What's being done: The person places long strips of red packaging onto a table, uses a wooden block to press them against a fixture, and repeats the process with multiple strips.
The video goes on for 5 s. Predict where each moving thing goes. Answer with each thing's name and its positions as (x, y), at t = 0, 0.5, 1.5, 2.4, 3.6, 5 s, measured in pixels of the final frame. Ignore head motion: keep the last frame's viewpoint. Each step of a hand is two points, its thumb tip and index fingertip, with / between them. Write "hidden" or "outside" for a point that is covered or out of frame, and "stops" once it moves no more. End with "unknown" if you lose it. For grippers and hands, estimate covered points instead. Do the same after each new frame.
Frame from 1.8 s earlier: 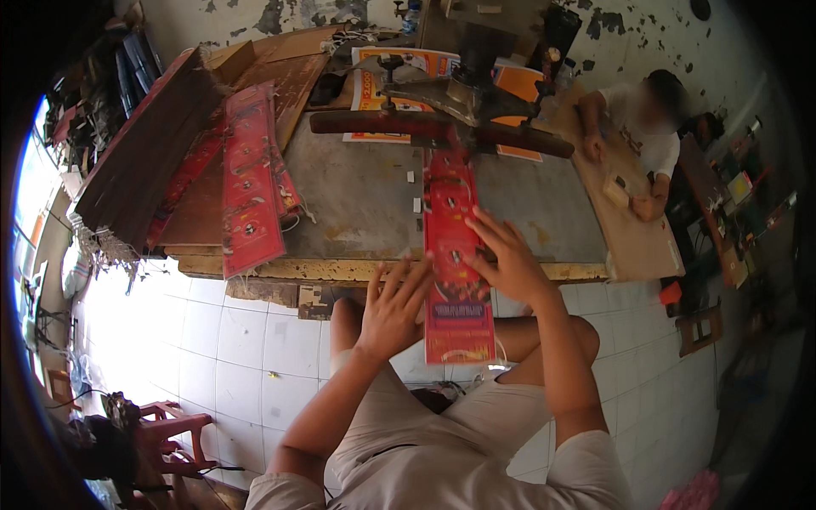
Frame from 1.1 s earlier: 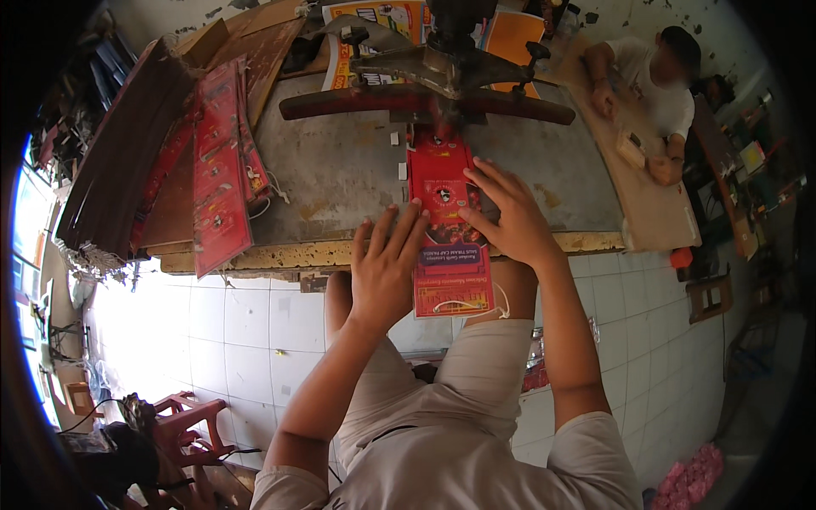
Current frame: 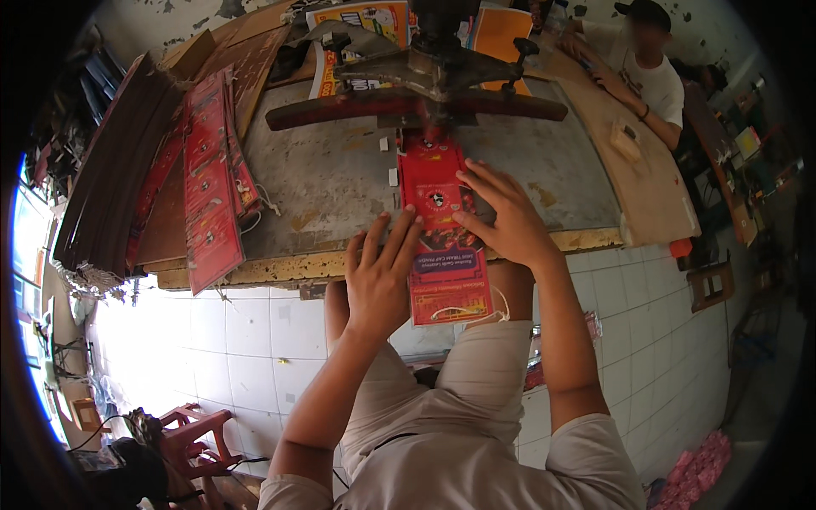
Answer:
long red packaging strip: (437, 204) (448, 194) (408, 188) stops
small wooden block: (625, 140) (625, 140) (449, 218) (425, 160) (424, 159) (452, 180)
left hand: (407, 262)/(414, 219) (413, 264)/(418, 218) (405, 264)/(412, 220) (407, 267)/(416, 223) (388, 181)/(389, 146) (380, 237)/(371, 197)
right hand: (457, 218)/(463, 174) (590, 156)/(599, 137) (476, 258)/(462, 225) (442, 189)/(438, 163) (442, 184)/(441, 160) (462, 218)/(465, 190)

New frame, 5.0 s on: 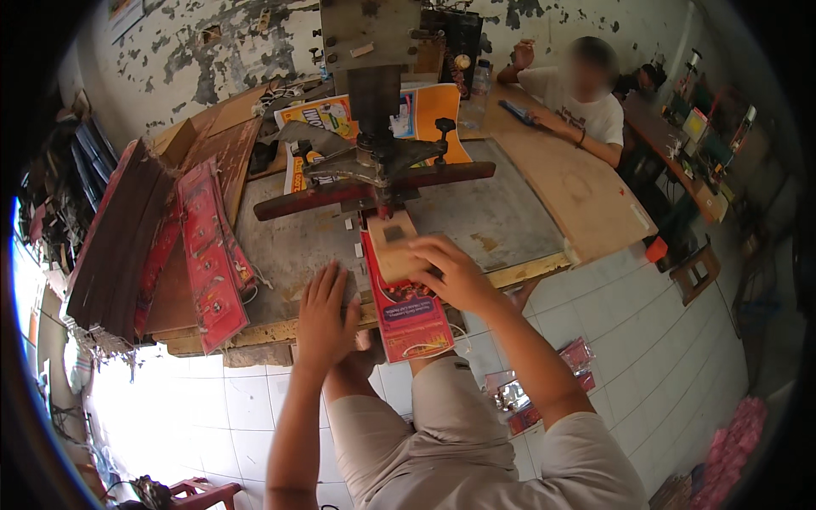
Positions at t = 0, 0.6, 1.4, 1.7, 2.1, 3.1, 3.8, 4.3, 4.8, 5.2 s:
long red packaging strip: (398, 286) (398, 286) (398, 286) (398, 286) (398, 286) (363, 226) (358, 216) (357, 209) (365, 219) (374, 222)
small wooden block: (396, 246) (575, 173) (571, 169) stops
left hand: (353, 302)/(341, 270) (357, 340)/(338, 318) stops
right hand: (417, 276)/(415, 252) (573, 196)/(578, 185) (570, 197)/(573, 192) (572, 200)/(574, 194) (432, 347)/(423, 307) (419, 371)/(414, 320) (419, 347)/(414, 299) (412, 323)/(406, 277) (406, 305)/(397, 264) (403, 300)/(397, 260)

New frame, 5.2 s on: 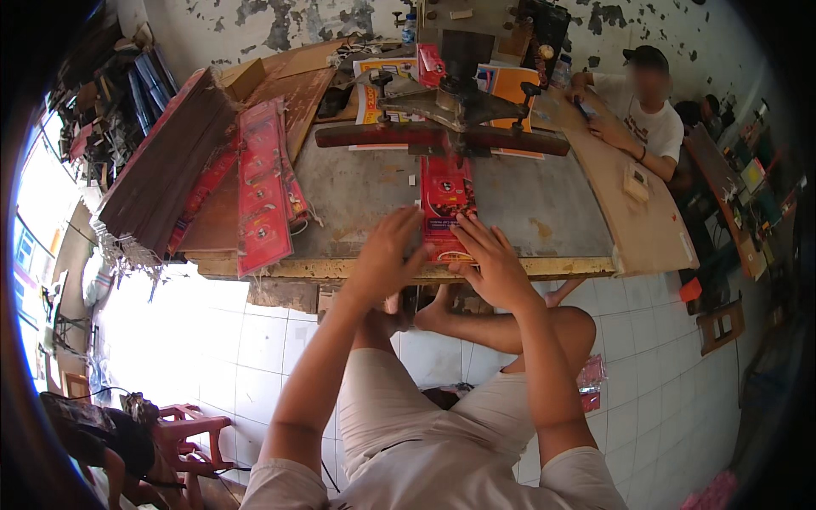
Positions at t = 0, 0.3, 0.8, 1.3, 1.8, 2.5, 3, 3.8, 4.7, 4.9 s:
small wooden block: (636, 184) (636, 184) (636, 184) (636, 184) (636, 184) (633, 186) (507, 240) (449, 196) (439, 192) (440, 192)
left hand: (427, 247)/(418, 212) (439, 266)/(432, 234) (441, 264)/(433, 231) (442, 264)/(435, 231) (445, 278)/(444, 240) (479, 298)/(468, 253) (482, 295)/(468, 256) (485, 297)/(471, 254) stops
right hand: (453, 267)/(455, 227) (458, 267)/(457, 225) (454, 265)/(460, 224) (461, 265)/(461, 224) (572, 216)/(580, 196) (632, 200)/(635, 184) (535, 279)/(526, 250) (458, 226)/(450, 201) (461, 221)/(455, 196) (462, 221)/(456, 197)

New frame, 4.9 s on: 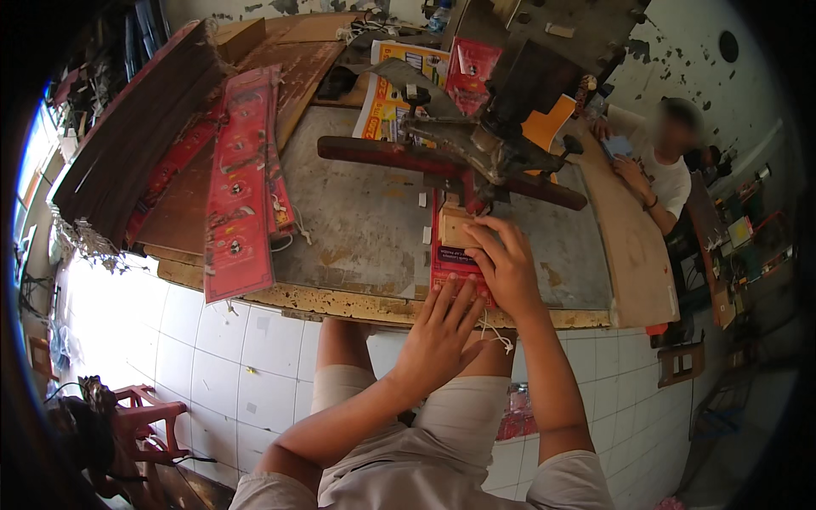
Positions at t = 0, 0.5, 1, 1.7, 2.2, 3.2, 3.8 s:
long red packaging strip: (454, 200) (454, 200) (454, 200) (454, 200) (462, 221) (558, 270) (613, 454)
small wooden block: (458, 224) (466, 232) (621, 240) (635, 229) stops
left hand: (485, 341)/(480, 295) (479, 341)/(477, 297) (395, 336)/(388, 311) (394, 334)/(386, 314) (394, 333)/(396, 310) (392, 330)/(393, 306) (251, 257)/(235, 225)
right hand: (469, 254)/(469, 227) (470, 261)/(477, 235) (618, 250)/(626, 239) (619, 253)/(625, 246) (452, 316)/(461, 271) (635, 377)/(634, 363) (674, 457)/(675, 452)

